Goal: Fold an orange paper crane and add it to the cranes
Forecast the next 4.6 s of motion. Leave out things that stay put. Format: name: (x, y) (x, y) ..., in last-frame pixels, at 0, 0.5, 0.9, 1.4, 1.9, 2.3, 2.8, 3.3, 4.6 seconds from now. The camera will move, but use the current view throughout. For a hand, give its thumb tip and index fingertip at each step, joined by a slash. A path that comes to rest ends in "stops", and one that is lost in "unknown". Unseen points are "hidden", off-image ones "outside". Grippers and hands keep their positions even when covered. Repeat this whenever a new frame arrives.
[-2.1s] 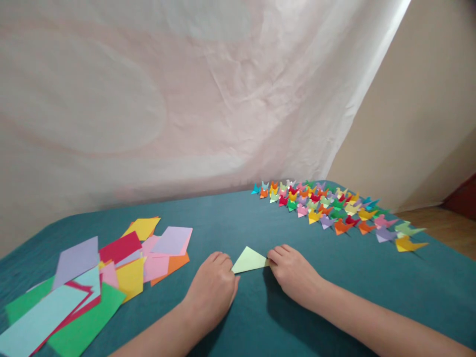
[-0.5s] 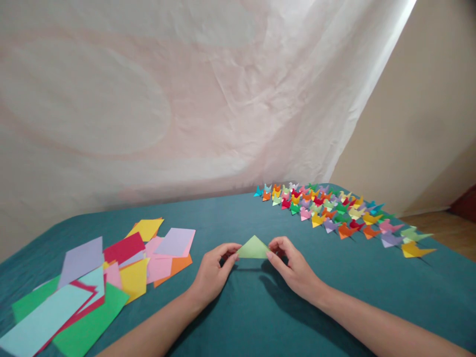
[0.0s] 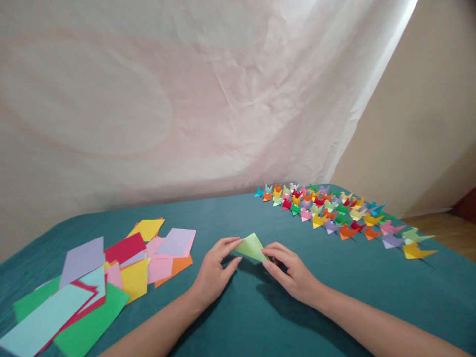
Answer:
light green origami paper: (251, 248) (251, 252) (251, 250) (254, 264) (253, 259) (251, 256) stops
left hand: (239, 258)/(244, 242) (243, 265)/(249, 263) (240, 263)/(247, 266) (237, 270)/(246, 273) (246, 270)/(247, 271) (241, 259)/(241, 267) (261, 294)/(263, 259) (263, 299)/(261, 260) (262, 300)/(261, 261)
right hand: (268, 264)/(259, 258) (270, 270)/(253, 257) (274, 262)/(257, 256) (269, 262)/(261, 266) (266, 265)/(261, 268) (263, 254)/(267, 262) (261, 252)/(266, 259) (260, 252)/(266, 258) (262, 252)/(259, 252)

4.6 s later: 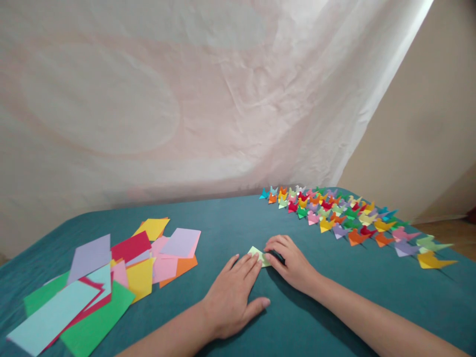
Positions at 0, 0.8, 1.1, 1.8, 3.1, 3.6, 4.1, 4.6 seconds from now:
left hand: (270, 305)/(267, 264) (267, 299)/(264, 261) (266, 298)/(263, 261) (266, 299)/(264, 261) (264, 296)/(263, 261) (265, 295)/(262, 260) (266, 297)/(264, 261) (262, 298)/(265, 268)
right hand: (269, 255)/(265, 255) (265, 266)/(257, 261) (265, 265)/(257, 261) (265, 265)/(259, 262) (271, 275)/(261, 267) (286, 268)/(284, 272) (272, 271)/(262, 269) (272, 268)/(263, 269)

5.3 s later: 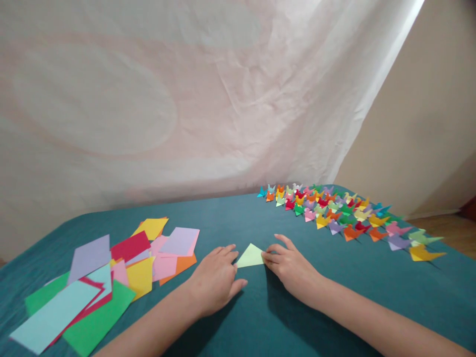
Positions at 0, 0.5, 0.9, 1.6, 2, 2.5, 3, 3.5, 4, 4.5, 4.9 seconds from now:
left hand: (246, 283)/(240, 275) (239, 283)/(236, 273) (241, 276)/(240, 271) (244, 268)/(249, 256) (245, 264)/(246, 270) (245, 271)/(253, 271) (243, 267)/(249, 267) (247, 270)/(252, 268) (246, 267)/(251, 265) (250, 276)/(253, 271) (246, 270)/(252, 268)
right hand: (266, 266)/(264, 268) (275, 261)/(278, 269) (278, 254)/(270, 255) (271, 262)/(268, 263) (265, 267)/(261, 266) (275, 262)/(259, 260) (271, 263)/(262, 265) (269, 278)/(261, 276) (269, 267)/(263, 269) (269, 274)/(265, 276) (270, 270)/(266, 275)

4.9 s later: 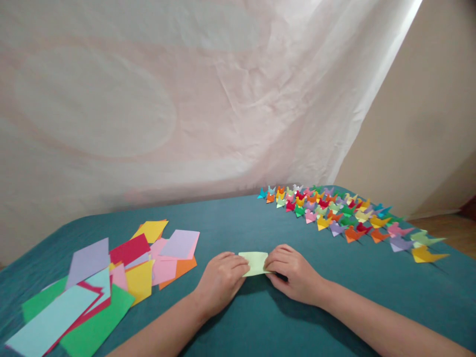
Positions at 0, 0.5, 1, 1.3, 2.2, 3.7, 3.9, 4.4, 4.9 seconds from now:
left hand: (247, 274)/(253, 272) (244, 260)/(247, 259) (273, 312)/(268, 268) stops
right hand: (271, 273)/(267, 278) (268, 257)/(270, 266) (267, 257)/(269, 264) (267, 257)/(268, 259) (267, 263)/(262, 254) (262, 256)/(257, 257) (259, 252)/(255, 256) (262, 255)/(257, 255) (264, 258)/(259, 255)

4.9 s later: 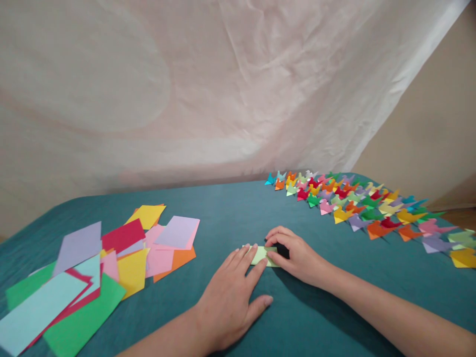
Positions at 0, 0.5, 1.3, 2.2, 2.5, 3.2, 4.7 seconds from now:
right hand: (272, 254)/(267, 250) (271, 254)/(265, 249) (271, 256)/(263, 258) (278, 276)/(274, 272) (285, 273)/(284, 274) (279, 277)/(274, 272) (270, 268)/(268, 250)

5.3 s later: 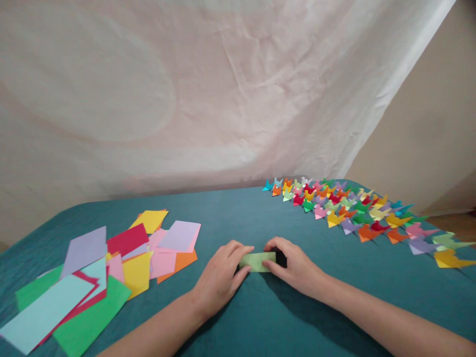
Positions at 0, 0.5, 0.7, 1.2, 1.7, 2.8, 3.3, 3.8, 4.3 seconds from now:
light green origami paper: (258, 262) (258, 256) (258, 255) (254, 244) (252, 247) (257, 252) stops
left hand: (249, 267)/(256, 251) (245, 261)/(254, 262) (244, 259)/(253, 260) (241, 250)/(247, 250) (243, 253)/(249, 244) (247, 266)/(253, 272) (243, 268)/(253, 267) (246, 259)/(247, 267) (245, 254)/(249, 246)
right hand: (269, 262)/(267, 256) (270, 258)/(265, 261) (269, 264)/(264, 259) (277, 248)/(273, 240) (270, 264)/(259, 255) (278, 251)/(260, 247) (276, 255)/(266, 260) (271, 261)/(273, 267) (269, 248)/(273, 258)

